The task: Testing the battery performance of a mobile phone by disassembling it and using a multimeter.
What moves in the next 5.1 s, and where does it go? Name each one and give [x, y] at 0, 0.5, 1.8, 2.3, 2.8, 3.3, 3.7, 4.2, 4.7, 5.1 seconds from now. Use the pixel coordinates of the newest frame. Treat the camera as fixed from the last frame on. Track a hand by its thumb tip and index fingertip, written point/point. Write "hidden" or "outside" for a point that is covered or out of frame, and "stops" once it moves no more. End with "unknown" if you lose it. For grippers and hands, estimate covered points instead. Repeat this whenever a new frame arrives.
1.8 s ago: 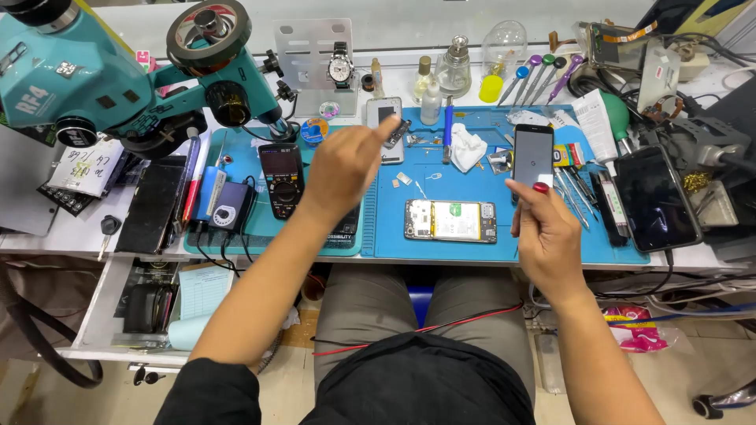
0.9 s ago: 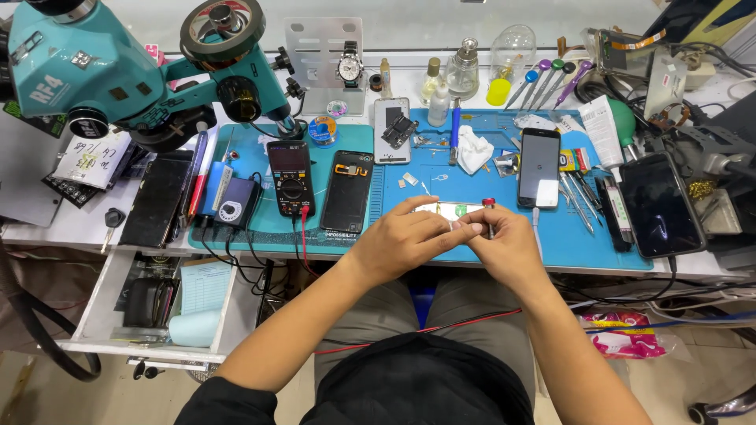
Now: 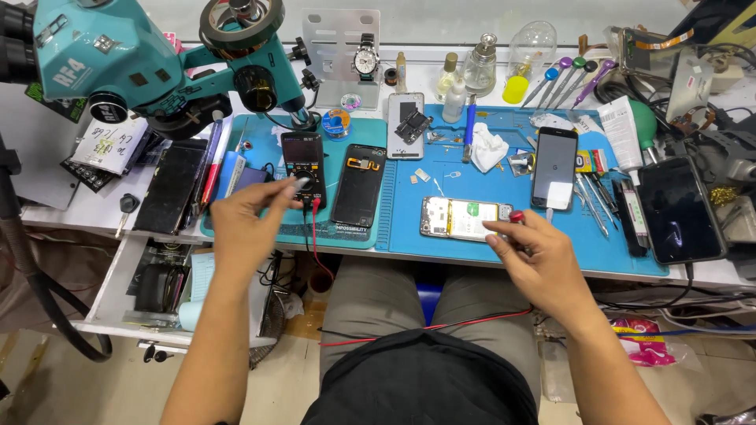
black phone screen panel with orange flex cable: [358, 185] [358, 185] [358, 185] [358, 185] [358, 185] [358, 185] [358, 185] [360, 188] [369, 147] [369, 148]
red-capped screwdriver: [519, 226] [542, 224] hidden hidden hidden hidden hidden hidden hidden hidden
metal tweezers: hidden hidden [491, 211] [473, 219] [465, 224] [458, 220] [468, 223] [479, 222] [477, 222] [465, 224]
small whitish scrap of film: [300, 184] hidden [263, 134] stops
left hand: [295, 190]/[299, 180] [268, 138]/[268, 136] [419, 244]/[426, 194] [430, 244]/[432, 192] [430, 243]/[433, 193] [430, 244]/[432, 192] [431, 240]/[437, 193] [354, 238]/[373, 219] [379, 191]/[395, 171] [439, 252]/[446, 195]
right hand: [491, 236]/[483, 227] [512, 232]/[509, 220] [496, 207]/[497, 192] [475, 217]/[473, 204] [464, 222]/[462, 207] [456, 222]/[453, 211] [464, 217]/[466, 205] [482, 211]/[486, 201] [477, 216]/[479, 204] [461, 222]/[462, 209]

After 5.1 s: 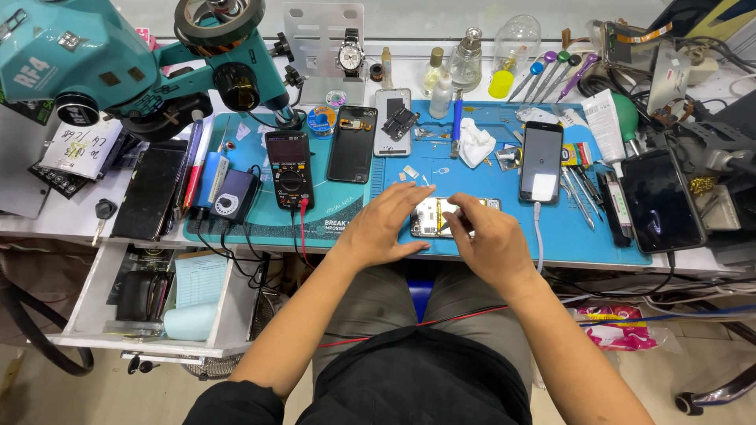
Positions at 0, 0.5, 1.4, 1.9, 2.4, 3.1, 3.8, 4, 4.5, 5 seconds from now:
metal tweezers: [454, 218] [445, 215] [440, 221] [442, 214] [449, 216] [504, 204] [463, 208] [460, 208] [445, 203] [445, 201]
left hand: [428, 247]/[434, 190] [426, 246]/[435, 192] [434, 242]/[442, 192] [429, 240]/[438, 195] [432, 241]/[434, 218] [365, 150]/[367, 147] [428, 238]/[431, 170] stops
right hand: [449, 216]/[450, 204] [444, 219]/[442, 211] [447, 238]/[444, 229] [439, 220]/[447, 217] [449, 219]/[453, 211] [502, 199]/[516, 202] [461, 205]/[473, 205] [459, 206]/[469, 206] [443, 205]/[448, 199] [449, 210]/[447, 198]

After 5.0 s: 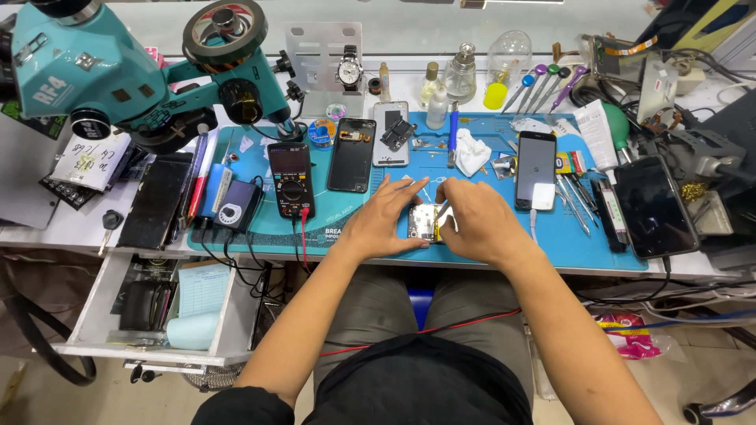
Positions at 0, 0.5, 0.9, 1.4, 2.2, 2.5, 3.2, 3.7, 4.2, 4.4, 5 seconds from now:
metal tweezers: [443, 209] [437, 207] [443, 212] [434, 208] [436, 205] [446, 197] [443, 220] [435, 224] [427, 227] [418, 229] [419, 224]
left hand: [425, 246]/[428, 180] [424, 246]/[425, 180] [426, 246]/[426, 181] [422, 246]/[426, 182] [422, 227]/[421, 214] [413, 204]/[409, 202] [424, 264]/[419, 205] [419, 254]/[416, 207] [415, 252]/[416, 212] [416, 250]/[413, 219] [416, 249]/[413, 220]
right hand: [447, 218]/[445, 205] [440, 210]/[444, 203] [438, 212]/[442, 203] [432, 209]/[437, 200] [438, 205]/[442, 199] [450, 196]/[459, 195] [440, 221]/[444, 215] [433, 226]/[437, 219] [423, 230]/[429, 226] [411, 229]/[421, 222] [415, 231]/[421, 221]

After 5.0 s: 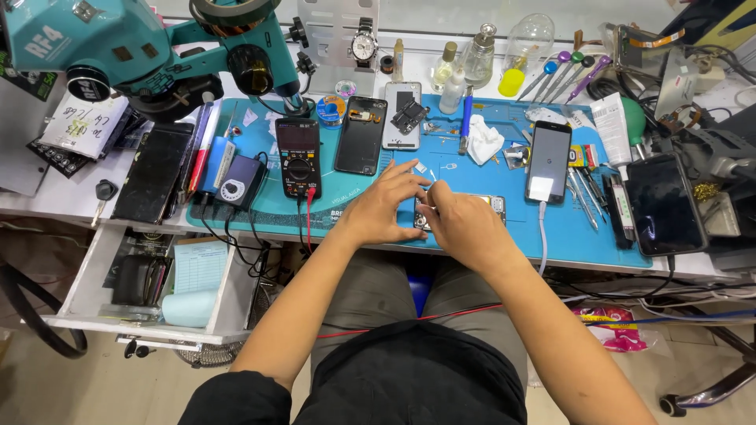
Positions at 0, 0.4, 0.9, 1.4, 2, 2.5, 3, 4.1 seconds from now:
metal tweezers: [431, 209] [434, 215] [436, 212] [442, 208] [441, 210] [442, 209] [471, 212] [496, 214]
left hand: [425, 234]/[424, 205] [426, 238]/[424, 209] [425, 236]/[423, 210] [427, 235]/[423, 213] [424, 236]/[423, 215] [425, 235]/[422, 221] [423, 231]/[421, 226] [423, 216]/[420, 216]
right hand: [426, 216]/[433, 206] [432, 222]/[437, 211] [440, 221]/[439, 208] [442, 207]/[446, 200] [439, 212]/[442, 204] [440, 214]/[442, 205] [470, 209]/[482, 208] [499, 206]/[515, 209]

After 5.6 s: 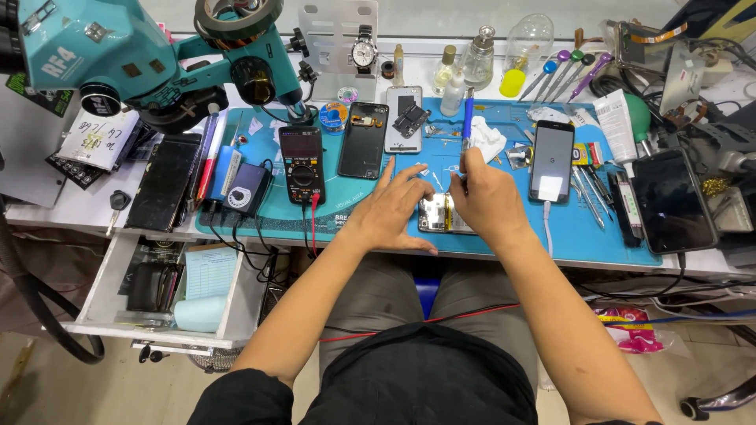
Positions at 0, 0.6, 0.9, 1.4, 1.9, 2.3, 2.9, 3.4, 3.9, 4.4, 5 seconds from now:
metal tweezers: [457, 176] [450, 176] [450, 183] [456, 173] [451, 175] [458, 177] [440, 175] [446, 179] [447, 179] [456, 176] [453, 179]
left hand: [438, 256]/[427, 202] [442, 253]/[435, 194] [443, 248]/[436, 193] [433, 194]/[434, 189] [432, 189]/[429, 186] [425, 167]/[426, 168] [384, 151]/[386, 145] [419, 179]/[424, 171] [420, 192]/[424, 190] [420, 192]/[426, 187] [397, 165]/[394, 164]
right hand: [458, 176]/[463, 175] [451, 178]/[454, 171] [453, 190]/[453, 175] [455, 176]/[462, 168] [456, 169]/[461, 167] [458, 177]/[462, 174] [442, 174]/[449, 176] [447, 182]/[447, 170] [449, 181]/[449, 170] [455, 179]/[459, 170] [456, 179]/[463, 176]

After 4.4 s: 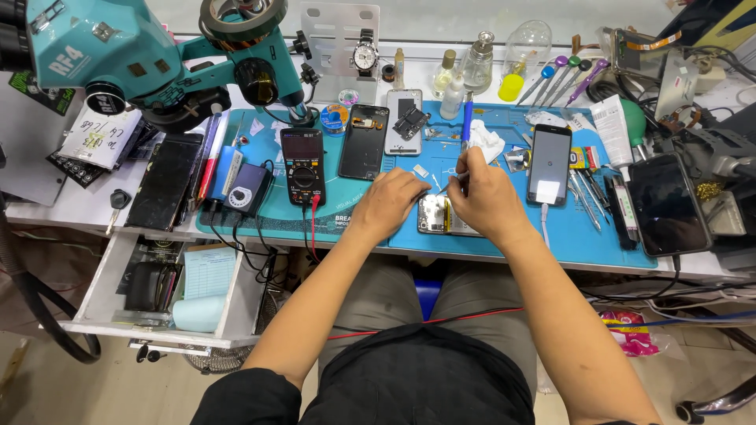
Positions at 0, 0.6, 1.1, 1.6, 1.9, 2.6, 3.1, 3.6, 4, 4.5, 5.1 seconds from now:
metal tweezers: [456, 178] [453, 181] [438, 180] [435, 177] [435, 178] [435, 177] [436, 177] [417, 186] [426, 181] [429, 185] [441, 181]
left hand: [420, 194]/[426, 189] [397, 167]/[395, 166] [415, 191]/[426, 179] [406, 198]/[426, 179] [405, 198]/[425, 179] [407, 199]/[426, 180] [407, 199]/[425, 181] [406, 197]/[423, 181] [409, 193]/[422, 180] [413, 195]/[419, 189] [417, 193]/[420, 189]
right hand: [455, 181]/[459, 173] [456, 181]/[463, 178] [438, 184]/[444, 180] [437, 170]/[442, 171] [435, 173]/[441, 174] [438, 173]/[442, 173] [437, 174]/[441, 173] [422, 188]/[425, 181] [423, 187]/[432, 174] [434, 190]/[433, 173] [446, 179]/[453, 175]

